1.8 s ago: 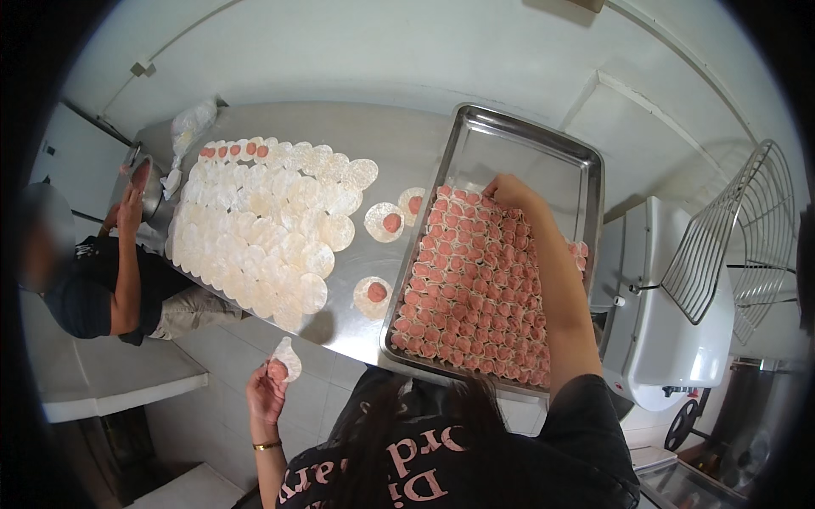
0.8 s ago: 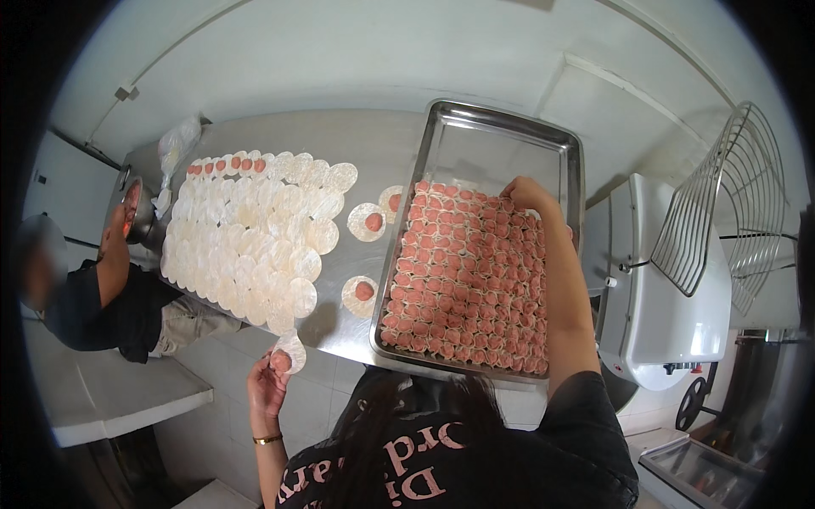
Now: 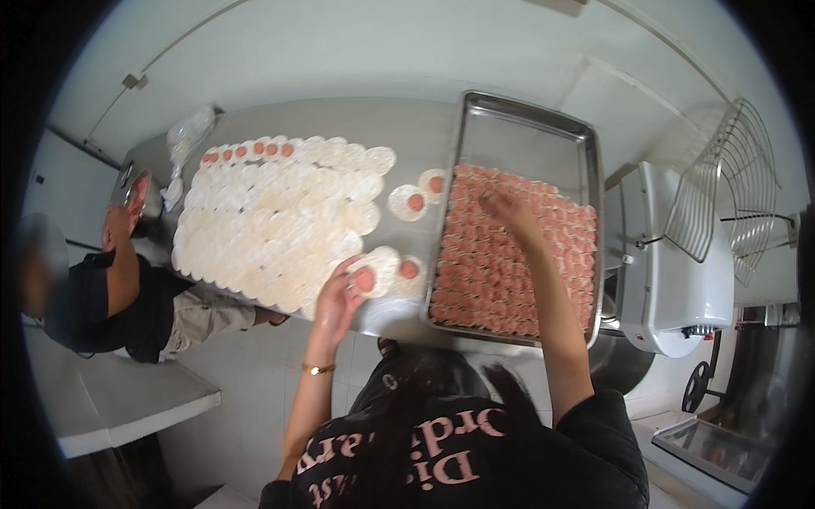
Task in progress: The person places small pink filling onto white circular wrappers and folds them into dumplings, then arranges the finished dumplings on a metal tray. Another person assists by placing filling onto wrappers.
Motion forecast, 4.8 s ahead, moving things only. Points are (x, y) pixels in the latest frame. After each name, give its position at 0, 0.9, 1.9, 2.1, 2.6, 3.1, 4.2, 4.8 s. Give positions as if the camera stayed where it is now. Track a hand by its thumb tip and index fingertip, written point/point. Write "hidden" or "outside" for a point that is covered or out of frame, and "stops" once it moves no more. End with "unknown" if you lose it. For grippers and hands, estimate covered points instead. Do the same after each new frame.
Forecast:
round wrapper with pink filling (dumpling): (369, 276) (390, 312) (380, 298) (378, 299) (373, 303) (385, 307) (386, 307) (392, 307)
left hand: (348, 276)/(359, 258) (367, 306)/(377, 300) (368, 307)/(364, 302) (363, 311)/(360, 293) (366, 309)/(365, 301) (379, 313)/(378, 301) stops
right hand: (489, 203)/(483, 201) (404, 314)/(405, 306) (390, 309)/(393, 298) (390, 304)/(393, 298) (380, 305)/(378, 296) (396, 310)/(392, 302) (397, 309)/(390, 299) (404, 311)/(398, 300)

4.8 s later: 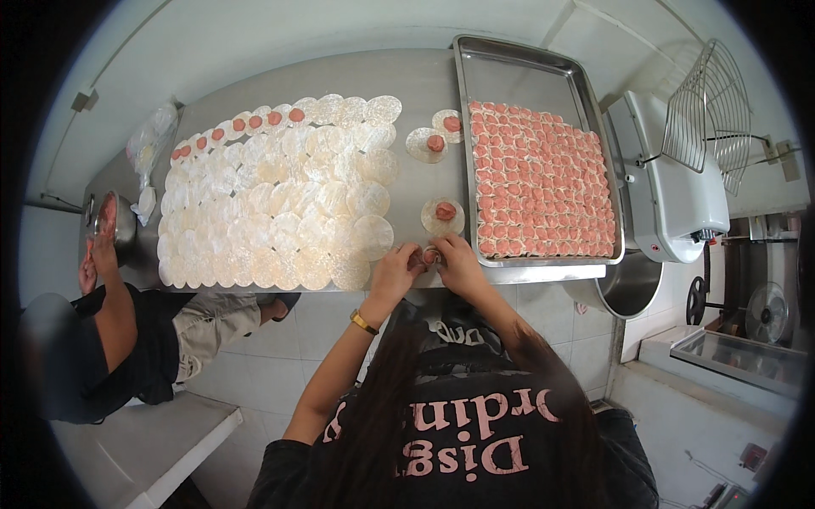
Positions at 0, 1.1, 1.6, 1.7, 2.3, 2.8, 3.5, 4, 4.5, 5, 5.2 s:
round wrapper with pink filling (dumpling): (429, 256) (420, 251) (572, 110) (562, 110) (553, 126) (558, 129) (558, 126) (572, 127) hidden hidden hidden
round wrapper with pink filling (dumpling): (443, 214) (443, 214) (443, 214) (443, 214) (443, 214) (443, 214) (443, 214) (443, 214) (429, 217) (425, 236) (427, 234)
left hand: (422, 265)/(419, 252) (406, 264)/(400, 255) (409, 259)/(406, 255) (408, 258)/(406, 255) (408, 255)/(403, 258) (405, 254)/(403, 257) (407, 247)/(401, 242) (415, 233)/(411, 232) (401, 215)/(407, 207) (409, 242)/(414, 229) (414, 241)/(417, 226)
right hand: (442, 258)/(434, 247) (431, 260)/(420, 248) (569, 116)/(570, 105) (562, 115)/(561, 106) (558, 129)/(552, 125) (563, 130)/(554, 123) (563, 127)/(550, 121) (574, 116)/(568, 105) (452, 208)/(442, 203) (438, 232)/(436, 228) (440, 237)/(432, 224)

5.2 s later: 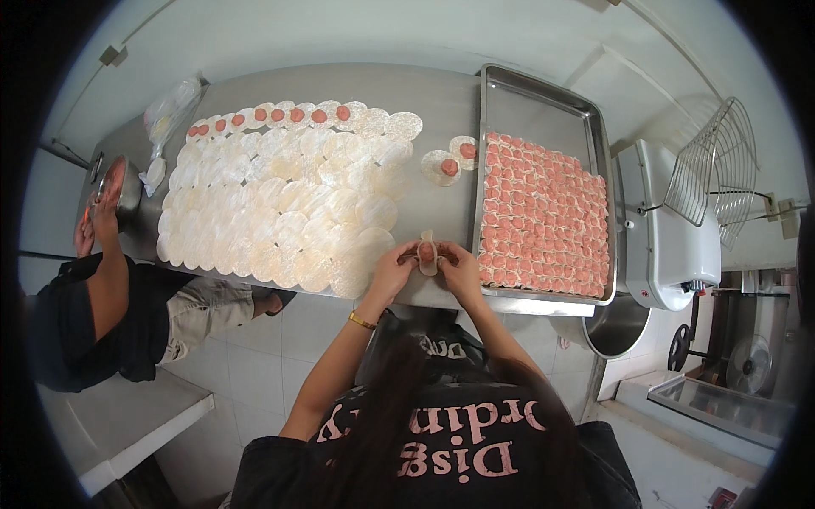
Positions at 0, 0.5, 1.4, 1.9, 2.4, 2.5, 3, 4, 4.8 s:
round wrapper with pink filling (dumpling): (428, 253) (432, 243) (433, 261) (439, 260) (434, 263) (434, 264) (435, 263) (589, 158) (574, 173)
left hand: (414, 259)/(419, 244) (421, 246)/(420, 245) (431, 269)/(425, 254) (435, 268)/(428, 260) (433, 272)/(430, 257) (433, 273)/(429, 259) (434, 270)/(424, 263) (407, 197)/(403, 196) (410, 192)/(402, 190)
right hand: (440, 258)/(434, 244) (442, 253)/(443, 244) (445, 261)/(440, 255) (448, 261)/(443, 255) (441, 265)/(442, 260) (440, 264)/(441, 258) (445, 265)/(441, 257) (585, 164)/(587, 155) (580, 177)/(572, 169)

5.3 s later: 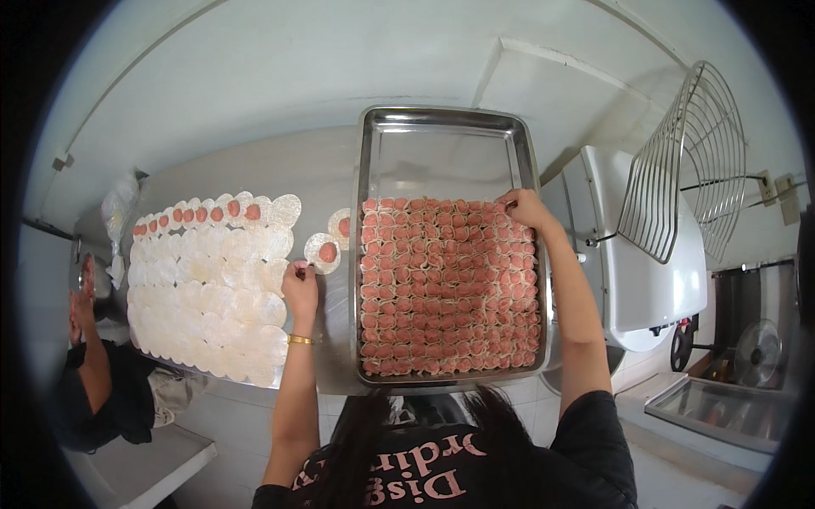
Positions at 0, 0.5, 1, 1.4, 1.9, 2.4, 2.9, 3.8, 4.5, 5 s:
round wrapper with pink filling (dumpling): (504, 205) (489, 213) hidden hidden hidden hidden hidden hidden hidden hidden
round wrapper with pink filling (dumpling): (325, 253) (319, 272) (307, 320) (302, 349) (321, 362) (326, 364) (330, 356) (320, 355) (329, 363) (333, 362)
left hand: (308, 267)/(306, 267) (302, 265)/(314, 256) (296, 311)/(311, 295) (290, 333)/(306, 322) (313, 348)/(315, 330) (313, 357)/(321, 340) (322, 353)/(327, 340) (314, 358)/(313, 348) (333, 366)/(327, 353) (338, 368)/(329, 357)
right hand: (510, 209)/(498, 200) (485, 212)/(486, 200) (332, 324)/(326, 322) (327, 350)/(323, 345) (342, 354)/(341, 360) (349, 358)/(350, 362) (348, 362)/(347, 350) (343, 356)/(343, 344) (348, 363)/(340, 352) (352, 363)/(340, 353)

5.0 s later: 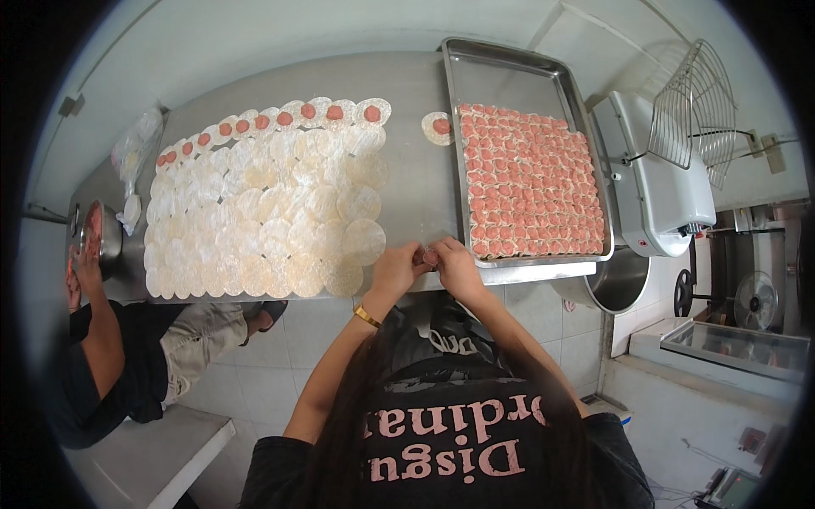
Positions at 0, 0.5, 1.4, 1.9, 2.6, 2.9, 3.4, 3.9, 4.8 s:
round wrapper with pink filling (dumpling): (429, 257) (430, 255) (419, 255) (565, 131) (557, 133) (560, 133) (566, 129) (565, 130) hidden
round wrapper with pink filling (dumpling): (439, 127) (439, 127) (439, 127) (439, 127) (439, 127) (439, 127) (439, 127) (416, 136) (410, 243)
left hand: (430, 267)/(418, 257) (425, 263)/(419, 253) (397, 256)/(394, 247) (412, 152)/(402, 147) (410, 150)/(396, 150) (410, 149)/(397, 147) (417, 146)/(409, 143) (394, 145)/(399, 142) (395, 247)/(392, 235)
right hand: (444, 260)/(433, 250) (442, 257)/(434, 249) (428, 264)/(418, 253) (563, 138)/(562, 125) (562, 137)/(557, 133) (565, 138)/(557, 133) (565, 131)/(557, 124) (565, 133)/(558, 128) (427, 244)/(423, 239)

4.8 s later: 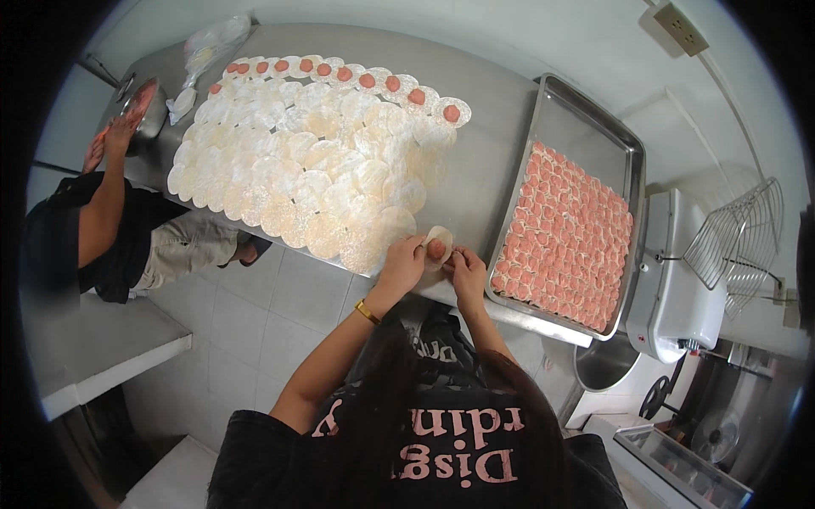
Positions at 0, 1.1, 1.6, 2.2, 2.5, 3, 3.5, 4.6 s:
round wrapper with pink filling (dumpling): (437, 248) (440, 258) (438, 263) (439, 263) (439, 261) (444, 263) (441, 259) (620, 203)
left hand: (420, 245)/(422, 233) (428, 261)/(431, 254) (433, 270)/(431, 256) (438, 271)/(429, 259) (438, 272)/(433, 259) (440, 267)/(434, 256) (425, 264)/(424, 251) (583, 230)/(588, 222)
right hand: (450, 255)/(449, 249) (444, 267)/(453, 244) (449, 269)/(447, 255) (450, 266)/(447, 255) (450, 268)/(446, 255) (457, 271)/(450, 254) (446, 271)/(441, 250) (619, 206)/(614, 202)

